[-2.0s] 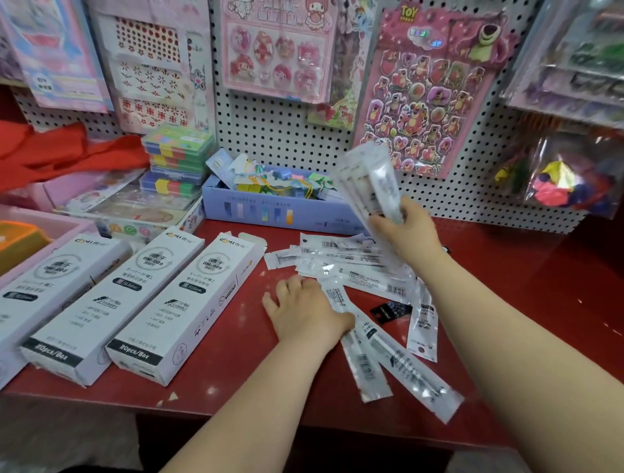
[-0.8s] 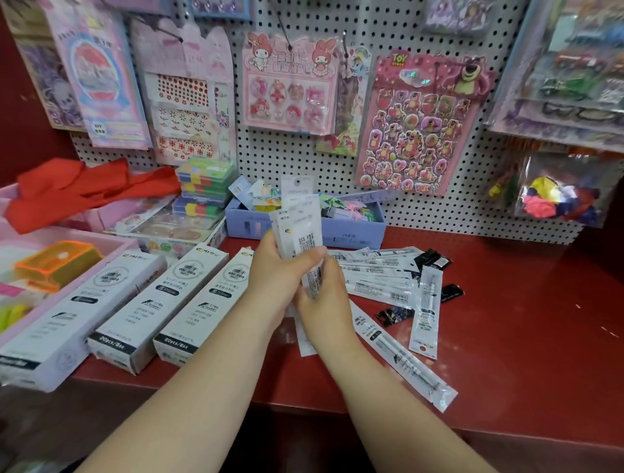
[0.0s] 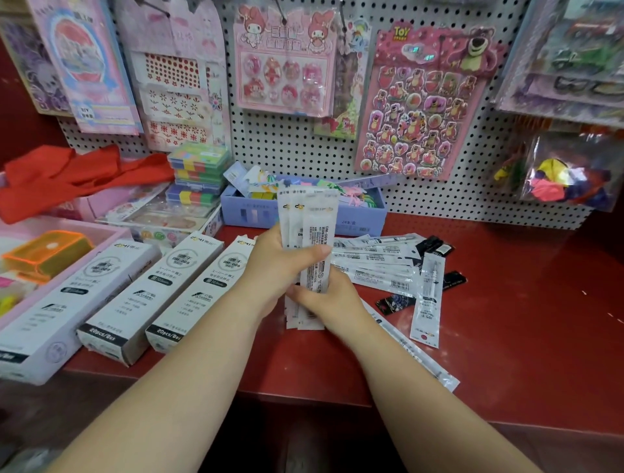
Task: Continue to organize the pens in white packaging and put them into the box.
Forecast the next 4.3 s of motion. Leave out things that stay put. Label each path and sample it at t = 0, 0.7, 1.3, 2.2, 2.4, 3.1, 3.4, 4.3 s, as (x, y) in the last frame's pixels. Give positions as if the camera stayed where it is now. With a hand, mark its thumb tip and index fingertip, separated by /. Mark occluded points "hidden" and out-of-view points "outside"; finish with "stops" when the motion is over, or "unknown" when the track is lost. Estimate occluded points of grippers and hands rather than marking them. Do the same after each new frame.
bundle of white pen packets: (309, 256) (220, 258) (238, 245) (246, 256) (246, 254) (291, 284) (355, 273) (469, 269)
white cardboard pen box: (70, 302) (70, 302) (102, 286) (72, 293) (58, 291) (79, 287) (241, 258) (338, 336)
left hand: (326, 247)/(323, 227) (235, 214)/(241, 216) (130, 269)/(105, 245) (57, 345)/(29, 295) (43, 360)/outside (60, 381)/outside (208, 326)/(196, 244) (295, 373)/(316, 302)
right hand: (282, 283)/(286, 274) (217, 290)/(207, 277) (225, 269)/(219, 256) (232, 279)/(224, 266) (231, 280)/(224, 266) (273, 307)/(267, 295) (334, 287)/(330, 277) (440, 274)/(439, 270)

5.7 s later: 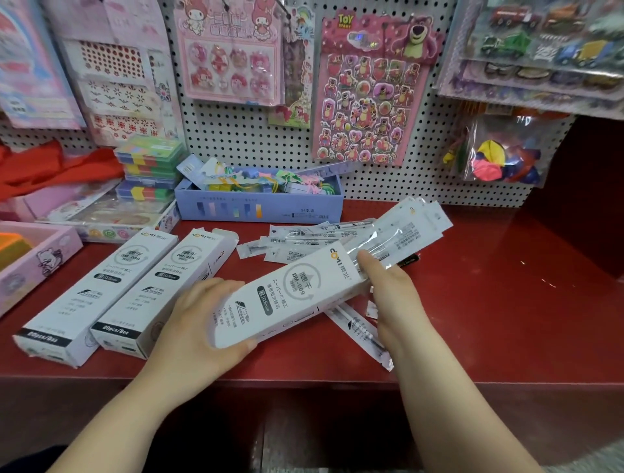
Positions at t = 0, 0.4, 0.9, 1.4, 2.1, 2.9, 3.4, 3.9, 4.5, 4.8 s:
bundle of white pen packets: (392, 237) (374, 193) (332, 208) hidden hidden hidden hidden hidden hidden hidden
white cardboard pen box: (286, 295) (270, 268) (254, 265) (222, 273) (196, 295) (201, 307) (215, 289) (201, 299) stops
bundle of white pen packets: (359, 330) (359, 330) (359, 330) (359, 330) (345, 296) (307, 242) (402, 231) (382, 252) (394, 266) (452, 271)
left hand: (258, 349)/(252, 284) (249, 330)/(246, 266) (238, 329)/(222, 266) (209, 317)/(179, 271) (193, 354)/(172, 314) (203, 353)/(187, 332) (226, 321)/(193, 299) (351, 247)/(342, 241) (330, 216)/(359, 223) (385, 312)/(370, 286)
right hand: (356, 253)/(344, 252) (340, 206)/(337, 207) (341, 170)/(343, 172) (328, 270)/(329, 263) (336, 298)/(346, 296) (321, 251)/(326, 254) (388, 236)/(394, 237) (362, 258)/(364, 261) (349, 289)/(348, 279) (424, 283)/(435, 282)

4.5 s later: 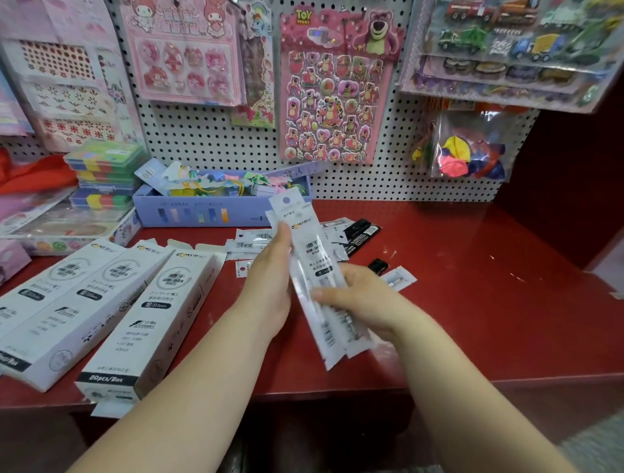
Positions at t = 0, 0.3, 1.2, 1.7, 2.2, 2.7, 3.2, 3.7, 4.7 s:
bundle of white pen packets: (318, 278) (397, 274) (337, 305) (282, 270) (252, 266) (352, 249) (379, 250) (396, 256) (400, 271)
left hand: (287, 219)/(318, 226) (351, 316)/(337, 289) (275, 283)/(264, 256) (301, 242)/(299, 224) (274, 228)/(268, 210) (273, 243)/(258, 219) (310, 260)/(304, 232) (295, 272)/(321, 231) (309, 272)/(309, 273)
right hand: (308, 294)/(306, 284) (389, 284)/(398, 283) (327, 312)/(332, 297) (274, 286)/(270, 269) (234, 292)/(234, 277) (325, 257)/(327, 257) (353, 256)/(354, 255) (373, 263)/(377, 262) (382, 287)/(382, 273)

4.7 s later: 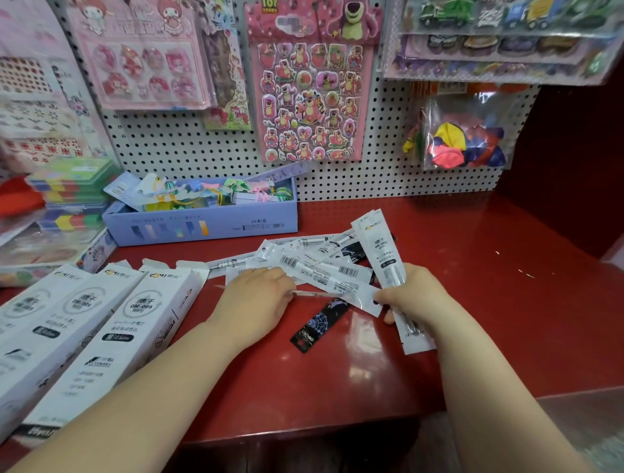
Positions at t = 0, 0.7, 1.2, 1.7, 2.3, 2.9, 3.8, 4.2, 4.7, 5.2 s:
bundle of white pen packets: (392, 280) (409, 244) (340, 246) (251, 269) (241, 260) (375, 236) (380, 232) (326, 223) (308, 255) (309, 249)
left hand: (294, 286)/(296, 286) (323, 258)/(317, 284) (275, 226)/(287, 227) (271, 228)/(273, 224) (262, 246)/(259, 214) (288, 243)/(290, 237) (262, 262)/(267, 261) (255, 259)/(270, 261) (264, 294)/(261, 271) (262, 289)/(262, 268)
right hand: (375, 297)/(374, 282) (372, 254)/(380, 244) (307, 253)/(306, 266) (231, 290)/(235, 272) (216, 292)/(232, 263) (339, 255)/(345, 248) (351, 246)/(351, 238) (327, 247)/(334, 241) (312, 277)/(310, 238) (317, 264)/(313, 244)

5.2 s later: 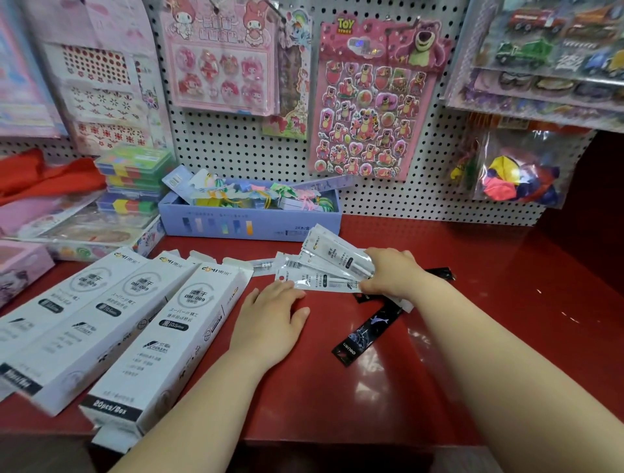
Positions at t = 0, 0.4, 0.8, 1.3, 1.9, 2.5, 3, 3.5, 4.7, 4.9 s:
white cardboard pen box: (171, 341) (171, 341) (171, 341) (171, 341) (171, 341) (171, 341) (190, 349) (236, 290) (214, 298) (203, 292)
bundle of white pen packets: (351, 263) (361, 235) (320, 263) (293, 286) (278, 295) (296, 285) (324, 278) (408, 228) (380, 99) (379, 123)
left hand: (307, 297)/(306, 276) (303, 291)/(299, 276) (304, 238)/(301, 224) (332, 258)/(317, 208) (309, 246)/(303, 231) (304, 252)/(291, 218) (232, 324)/(210, 259) (262, 307)/(241, 227) (234, 345)/(218, 273) (227, 339)/(209, 275)
right hand: (358, 279)/(355, 258) (372, 260)/(373, 245) (305, 291)/(305, 278) (252, 325)/(269, 279) (275, 347)/(271, 334) (271, 310)/(271, 292) (298, 295)/(295, 274) (359, 245)/(359, 224) (312, 122)/(324, 109) (311, 146)/(312, 132)

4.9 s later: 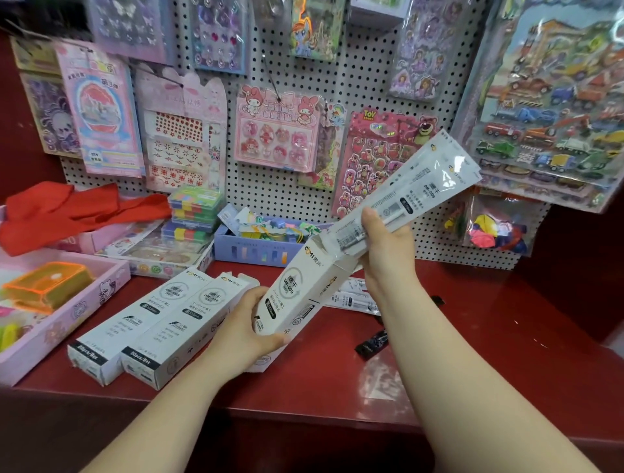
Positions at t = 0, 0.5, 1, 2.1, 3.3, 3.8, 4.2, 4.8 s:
white cardboard pen box: (293, 297) (296, 299) (293, 299) (295, 293) (264, 306) (259, 286) (255, 287) (255, 289)
bundle of white pen packets: (405, 198) (373, 212) (363, 214) hidden hidden hidden hidden hidden
single white pen packet: hidden hidden hidden (361, 301) (361, 301) (349, 284) (324, 273) (333, 283)
left hand: (291, 337)/(280, 289) (295, 337)/(281, 288) (295, 335)/(280, 295) (296, 336)/(277, 292) (261, 321)/(251, 292) (253, 337)/(253, 301) (249, 344)/(247, 305) (247, 343)/(244, 309)
right hand: (361, 208)/(360, 198) (334, 233)/(332, 227) (335, 232)/(331, 229) (327, 249)/(336, 257) (354, 316)/(350, 306) (357, 306)/(355, 287) (332, 290)/(330, 275) (341, 303)/(336, 297)

